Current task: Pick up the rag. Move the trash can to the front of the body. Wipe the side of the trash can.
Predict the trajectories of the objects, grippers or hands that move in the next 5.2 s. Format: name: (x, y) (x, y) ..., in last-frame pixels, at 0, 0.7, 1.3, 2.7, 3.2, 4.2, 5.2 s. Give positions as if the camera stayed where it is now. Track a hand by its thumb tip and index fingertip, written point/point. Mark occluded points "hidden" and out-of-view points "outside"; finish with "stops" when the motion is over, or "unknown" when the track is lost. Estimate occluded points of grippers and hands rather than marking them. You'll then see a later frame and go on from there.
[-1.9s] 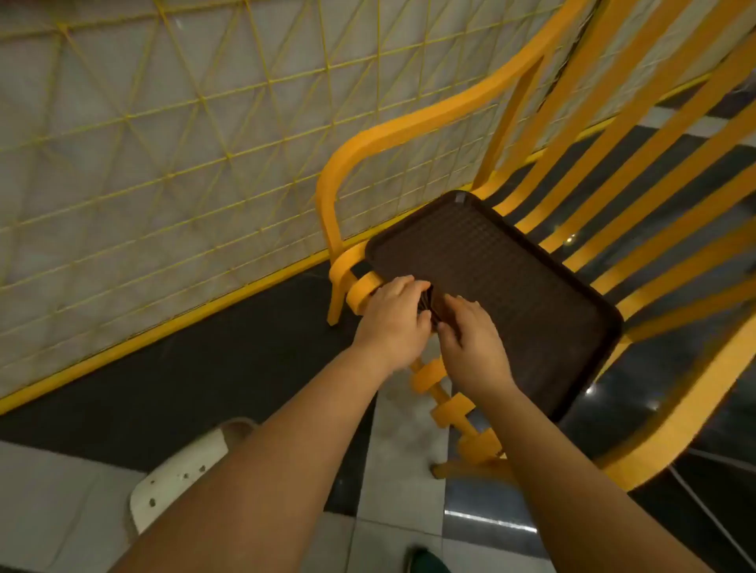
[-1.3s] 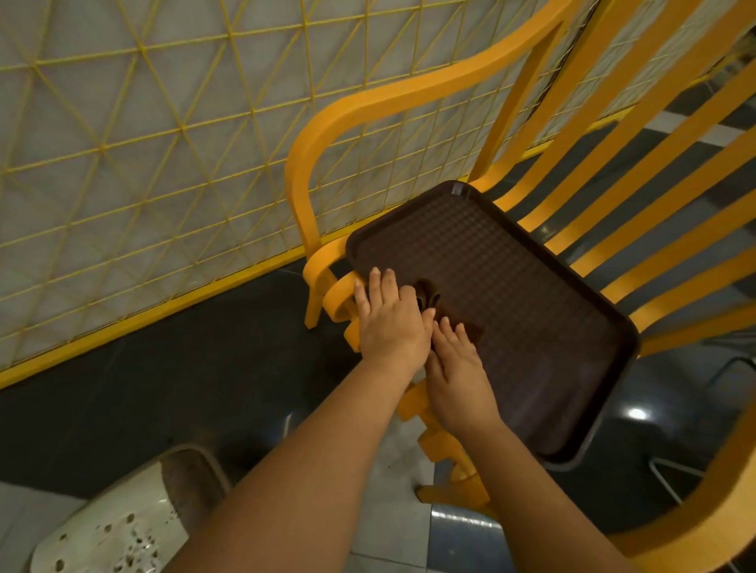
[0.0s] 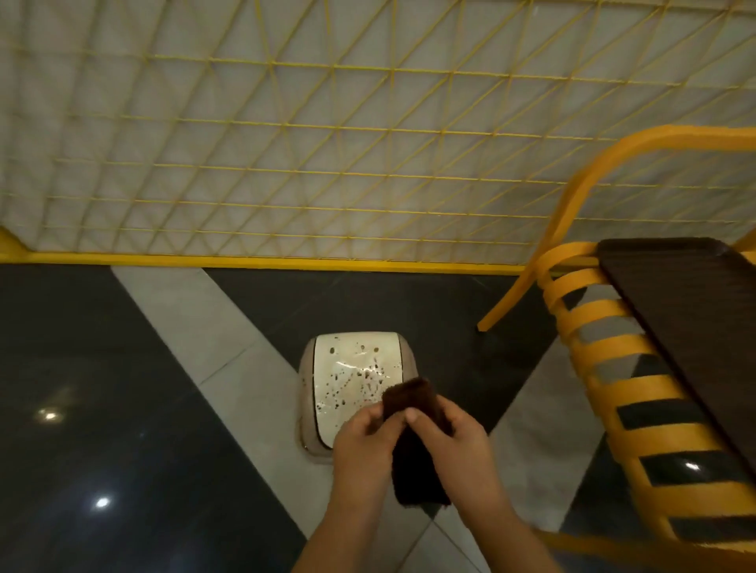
dark brown rag: (417, 444) (444, 493) (441, 486) (453, 489) (429, 488) (400, 466) (383, 470)
small beige trash can with stained white lid: (357, 390) (357, 390) (353, 410) (349, 422) (341, 429) (334, 436) (340, 438)
left hand: (403, 412)/(409, 404) (371, 478)/(368, 478) (357, 480)/(355, 471) (340, 511)/(344, 507) (330, 510)/(324, 502) (336, 501)/(327, 453) (346, 494)/(349, 480)
right hand: (408, 410)/(408, 397) (443, 449)/(450, 433) (440, 444)/(446, 431) (454, 447)/(462, 425) (426, 470)/(432, 442) (394, 473)/(404, 439) (375, 469)/(380, 442)

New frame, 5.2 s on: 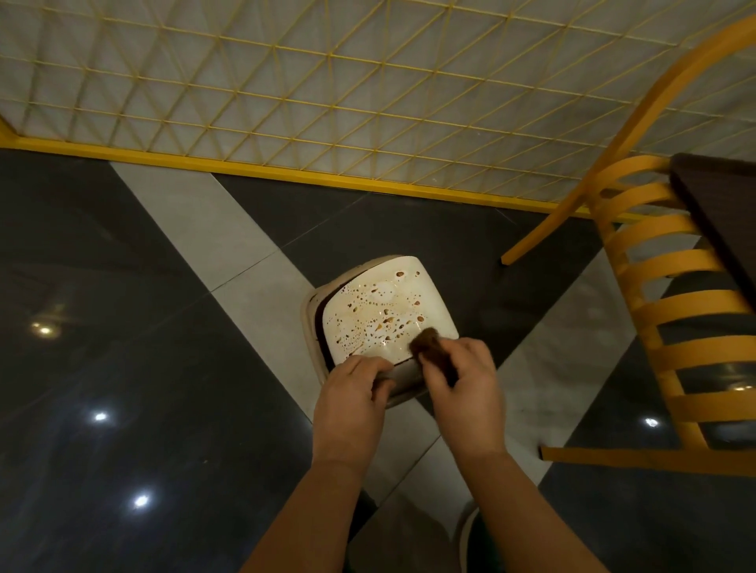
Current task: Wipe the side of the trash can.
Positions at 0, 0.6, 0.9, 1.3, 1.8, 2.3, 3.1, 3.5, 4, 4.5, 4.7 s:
dark brown rag: (432, 359) (436, 383) (413, 392) (408, 395) (426, 388) (421, 385) (399, 421) (397, 422) (415, 399) (440, 369) (411, 406)
small beige trash can with stained white lid: (382, 331) (381, 331) (385, 327) (390, 326) (387, 325) (374, 323) (379, 320) (378, 319) stops
left hand: (392, 379)/(395, 367) (389, 379)/(395, 368) (389, 379)/(396, 370) (392, 369)/(400, 367) (397, 370)/(403, 369) (391, 365)/(397, 366) (398, 364)/(404, 364) (397, 363)/(401, 362) (392, 362)/(393, 353) (411, 366)/(427, 315) (406, 363)/(427, 312)
right hand: (424, 357)/(430, 333) (436, 352)/(439, 335) (411, 374)/(411, 355) (410, 378)/(408, 361) (431, 364)/(434, 353) (428, 357)/(434, 346) (407, 390)/(409, 383) (406, 389)/(410, 380) (428, 361)/(436, 358) (449, 341)/(459, 335) (419, 371)/(421, 361)

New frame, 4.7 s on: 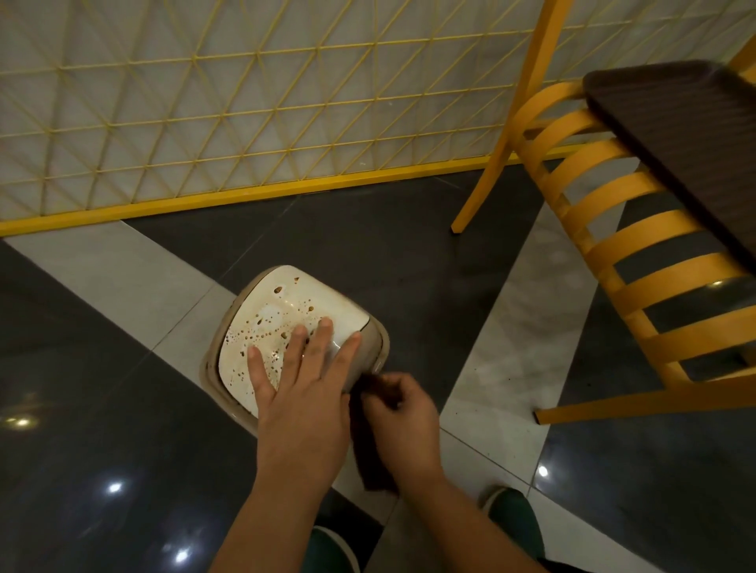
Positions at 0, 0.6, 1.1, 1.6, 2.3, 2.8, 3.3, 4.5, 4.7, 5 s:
dark brown rag: (369, 432) (376, 415) (390, 415) (375, 395) (362, 441) (351, 503) (349, 442) (367, 396) (358, 408) (371, 392)
left hand: (347, 389)/(356, 326) (329, 390)/(348, 317) (327, 394)/(344, 321) (325, 388)/(343, 320) (326, 388)/(344, 318) (331, 390)/(340, 320) (329, 386)/(341, 320) (329, 397)/(344, 322) stops
right hand: (369, 390)/(369, 378) (377, 371)/(388, 368) (398, 371)/(410, 372) (393, 346)/(396, 343) (363, 383)/(361, 384) (352, 438)/(350, 432) (344, 410)/(350, 404) (381, 366)/(393, 362) (362, 391)/(374, 387) (388, 356)/(396, 351)

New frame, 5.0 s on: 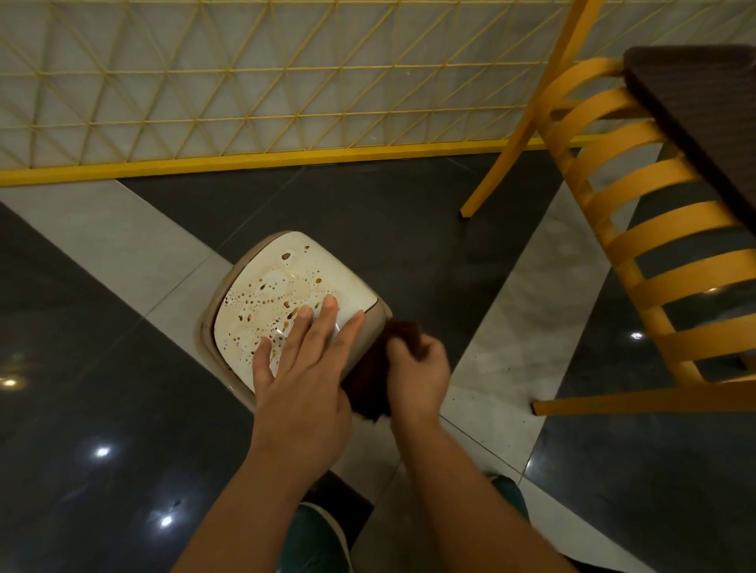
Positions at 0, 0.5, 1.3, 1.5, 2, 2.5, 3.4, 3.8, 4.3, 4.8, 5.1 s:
dark brown rag: (374, 372) (365, 354) (379, 379) (343, 432) (325, 445) (301, 475) (351, 373) (336, 408) (336, 388) (338, 401) (347, 395)
small beige trash can with stained white lid: (295, 321) (291, 320) (286, 322) (282, 323) (279, 326) (278, 326) (280, 323) (278, 322) (261, 321) stops
left hand: (335, 373)/(352, 297) (335, 373)/(351, 292) (324, 372)/(344, 311) (318, 374)/(326, 318) (310, 384)/(327, 343) (313, 382)/(329, 347) (318, 375)/(313, 307) (317, 374)/(318, 320) (308, 373)/(309, 319) (303, 367)/(320, 333) (296, 372)/(320, 333)
right hand: (394, 337)/(403, 332) (380, 315)/(380, 297) (381, 331)/(379, 338) (352, 381)/(348, 384) (336, 399)/(336, 397) (308, 420)/(302, 422) (352, 334)/(351, 316) (347, 362)/(342, 342) (349, 341)/(346, 325) (344, 357)/(342, 344) (346, 357)/(344, 343)

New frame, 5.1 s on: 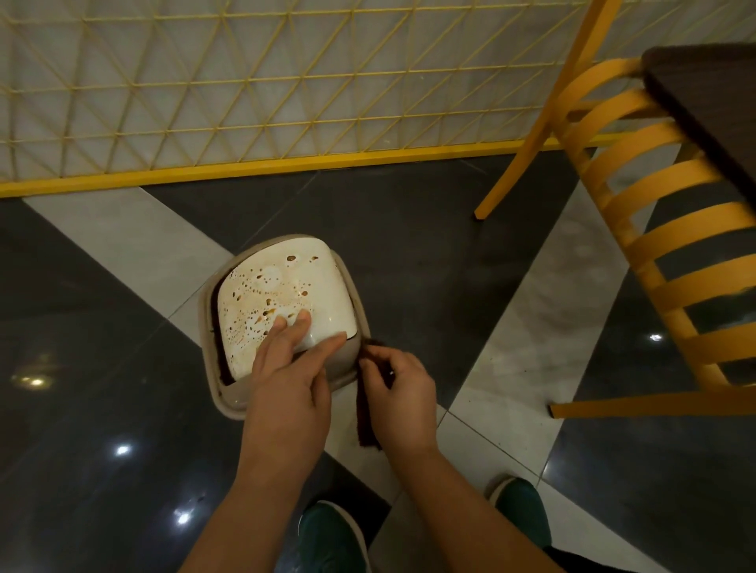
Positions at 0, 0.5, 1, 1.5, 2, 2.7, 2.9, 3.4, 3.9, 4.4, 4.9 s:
dark brown rag: (367, 396) (380, 408) (397, 435) (402, 425) (387, 435) (415, 420) (396, 423) (386, 405) (391, 400) (394, 405) (380, 417)
small beige trash can with stained white lid: (285, 324) (285, 324) (326, 331) (332, 338) (324, 340) (326, 342) (324, 348) (315, 348) (311, 351) stops
left hand: (319, 373)/(342, 336) (320, 373)/(343, 336) (358, 394)/(391, 353) (370, 398)/(398, 354) (358, 406)/(389, 365) (365, 409)/(391, 379) (363, 403)/(367, 349) (354, 395)/(342, 333) stops
right hand: (367, 359)/(364, 345) (387, 361)/(383, 361) (399, 380)/(388, 387) (431, 395)/(418, 381) (397, 402)/(400, 390) (413, 392)/(410, 375) (394, 394)/(392, 375) (388, 361)/(384, 344) (391, 354)/(386, 343) (407, 359)/(391, 357) (387, 389)/(394, 359)

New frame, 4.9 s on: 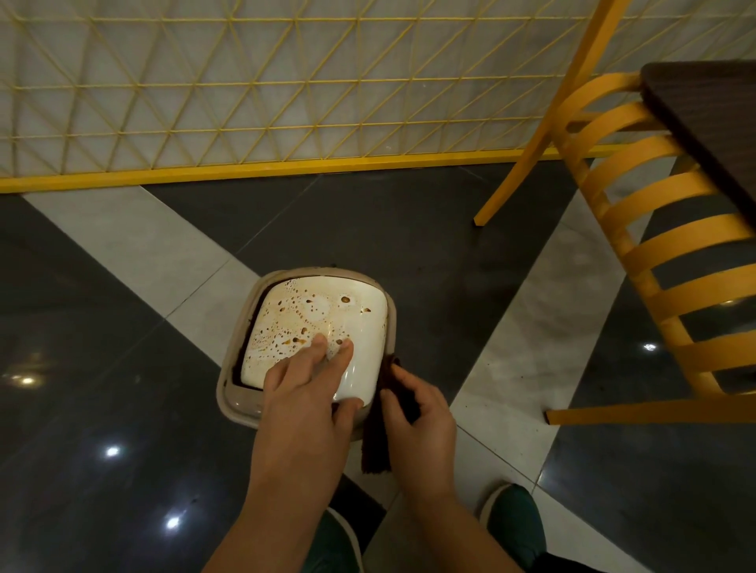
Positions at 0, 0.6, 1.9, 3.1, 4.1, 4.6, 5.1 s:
dark brown rag: (379, 418) (387, 382) (388, 368) (382, 358) (374, 361) (378, 364) (380, 404)
right hand: (387, 391)/(394, 361) (389, 351)/(390, 331) (393, 337)/(394, 317) (390, 324)/(391, 302) (376, 340)/(369, 317) (384, 342)/(377, 321) (382, 364)/(375, 351)

